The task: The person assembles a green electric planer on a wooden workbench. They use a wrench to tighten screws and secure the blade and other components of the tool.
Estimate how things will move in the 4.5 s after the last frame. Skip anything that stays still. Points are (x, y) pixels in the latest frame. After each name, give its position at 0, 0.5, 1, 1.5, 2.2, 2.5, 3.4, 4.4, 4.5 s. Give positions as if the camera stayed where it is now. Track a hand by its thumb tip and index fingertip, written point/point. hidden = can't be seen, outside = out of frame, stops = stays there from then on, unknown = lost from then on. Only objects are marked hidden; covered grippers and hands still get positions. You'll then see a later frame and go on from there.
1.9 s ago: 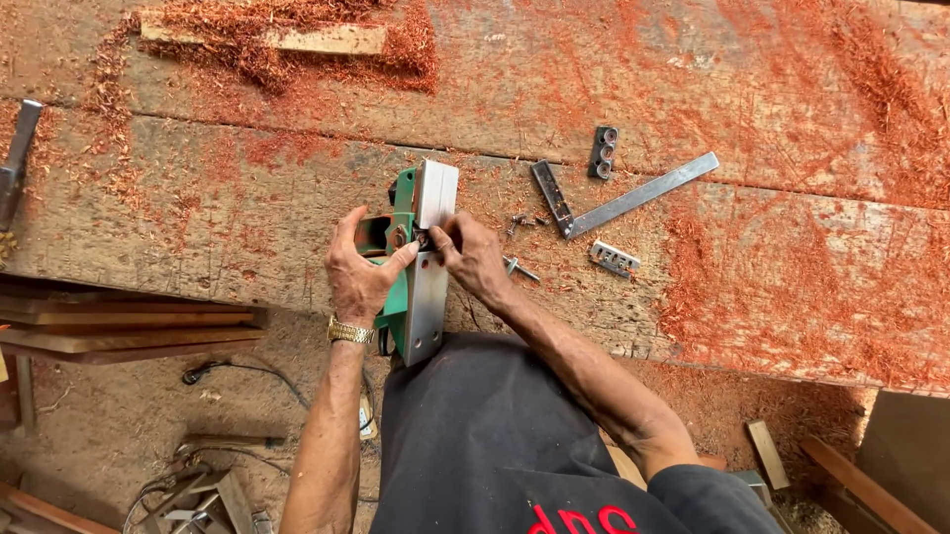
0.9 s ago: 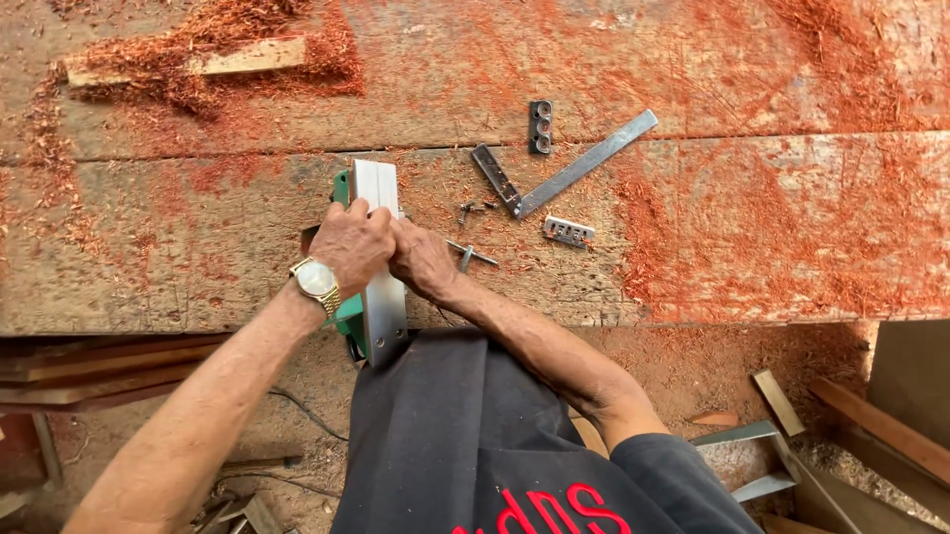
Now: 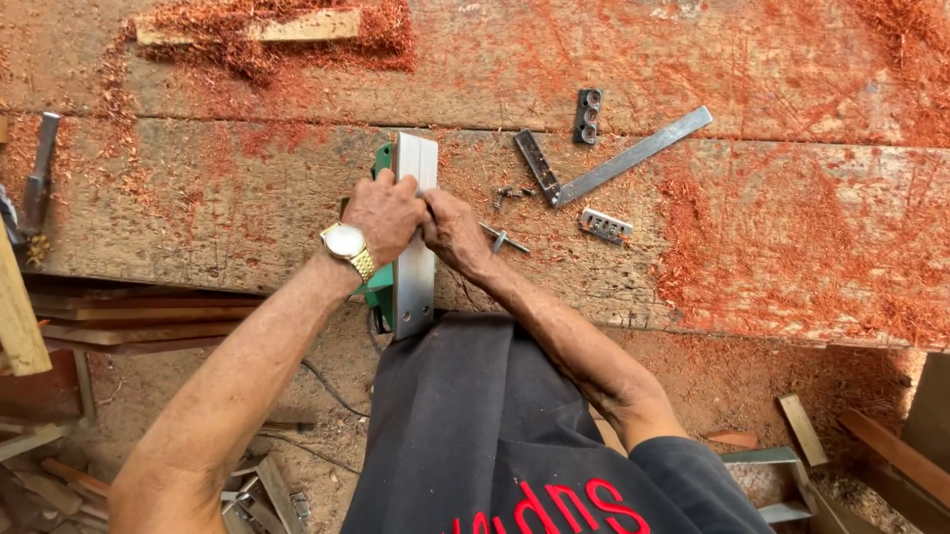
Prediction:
left hand: (407, 218)/(408, 210) (402, 224)/(402, 209) (395, 216)/(396, 209) (393, 206)/(393, 208) (396, 227)/(398, 211) (401, 223)/(395, 210) (402, 209)/(399, 202) stops

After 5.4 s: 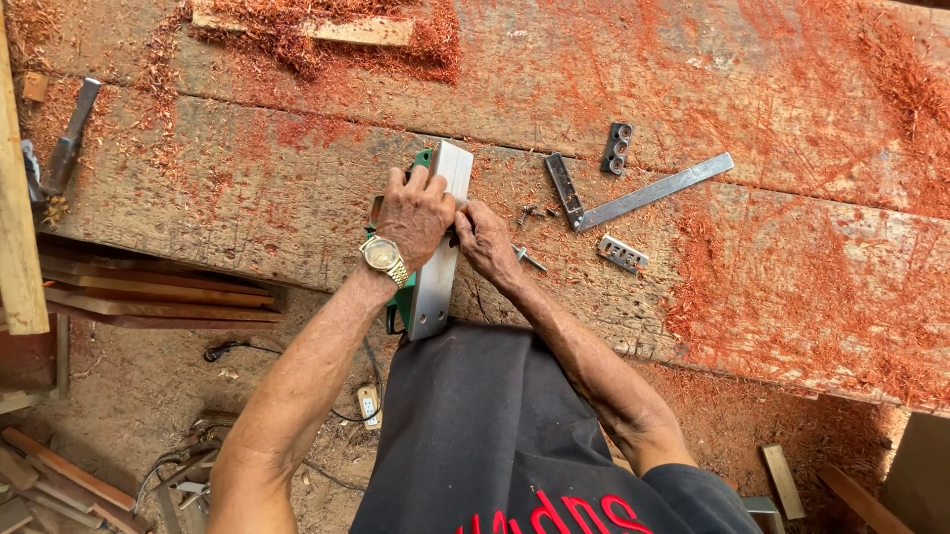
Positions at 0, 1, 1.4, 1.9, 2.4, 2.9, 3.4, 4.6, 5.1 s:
left hand: (443, 210)/(436, 208) (450, 225)/(443, 212) (445, 226)/(441, 209) (442, 225)/(437, 216) (444, 227)/(443, 219) (451, 222)/(447, 218) (453, 240)/(445, 217) (441, 232)/(404, 190) (440, 230)/(405, 185)

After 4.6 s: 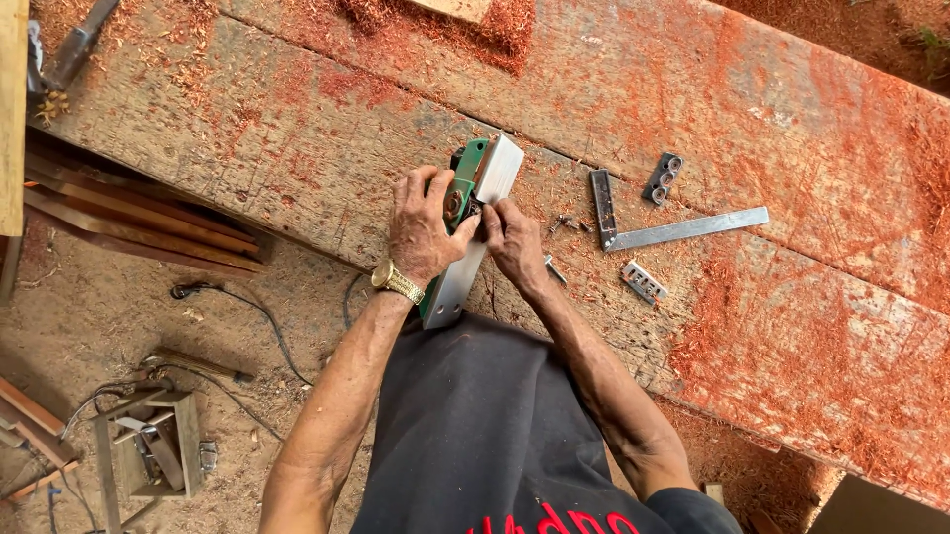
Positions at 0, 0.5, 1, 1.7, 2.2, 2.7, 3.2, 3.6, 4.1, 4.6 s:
right hand: (488, 211)/(490, 217) (484, 213)/(485, 213) (484, 213)/(486, 208) (491, 213)/(493, 218) (484, 209)/(488, 217) (490, 209)/(494, 217) (487, 218)/(494, 208) (504, 222)/(510, 221) (476, 225)/(484, 211) (545, 230)/(552, 231)

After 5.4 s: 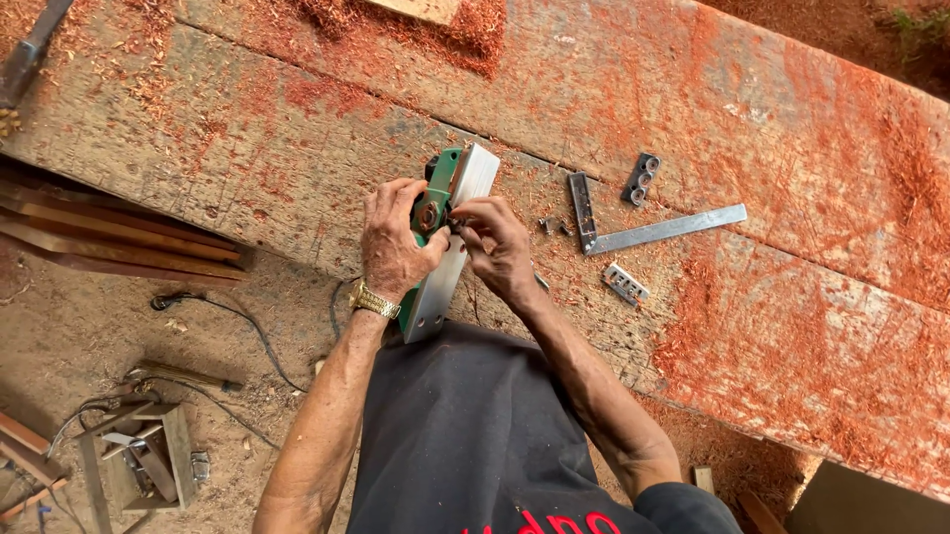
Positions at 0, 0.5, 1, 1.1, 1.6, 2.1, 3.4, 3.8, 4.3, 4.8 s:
dark planer blade plate with orange edge: (461, 221) (461, 221) (461, 221) (461, 221) (461, 221) (461, 221) (507, 191) (608, 172) (612, 172) (595, 237)
left hand: (441, 232)/(419, 182) (440, 232)/(420, 183) (440, 231)/(420, 183) (439, 231)/(419, 184) (440, 232)/(421, 187) (441, 232)/(420, 185) (375, 191)/(377, 183) (384, 186)/(381, 180) (394, 187)/(383, 183) (519, 261)/(495, 222)
right hand: (458, 230)/(456, 220) (452, 224)/(460, 221) (451, 219)/(460, 213) (449, 221)/(458, 208) (458, 213)/(460, 234) (495, 234)/(502, 232) (533, 185)/(527, 185) (616, 181)/(622, 179) (635, 182)/(638, 184) (615, 251)/(621, 245)

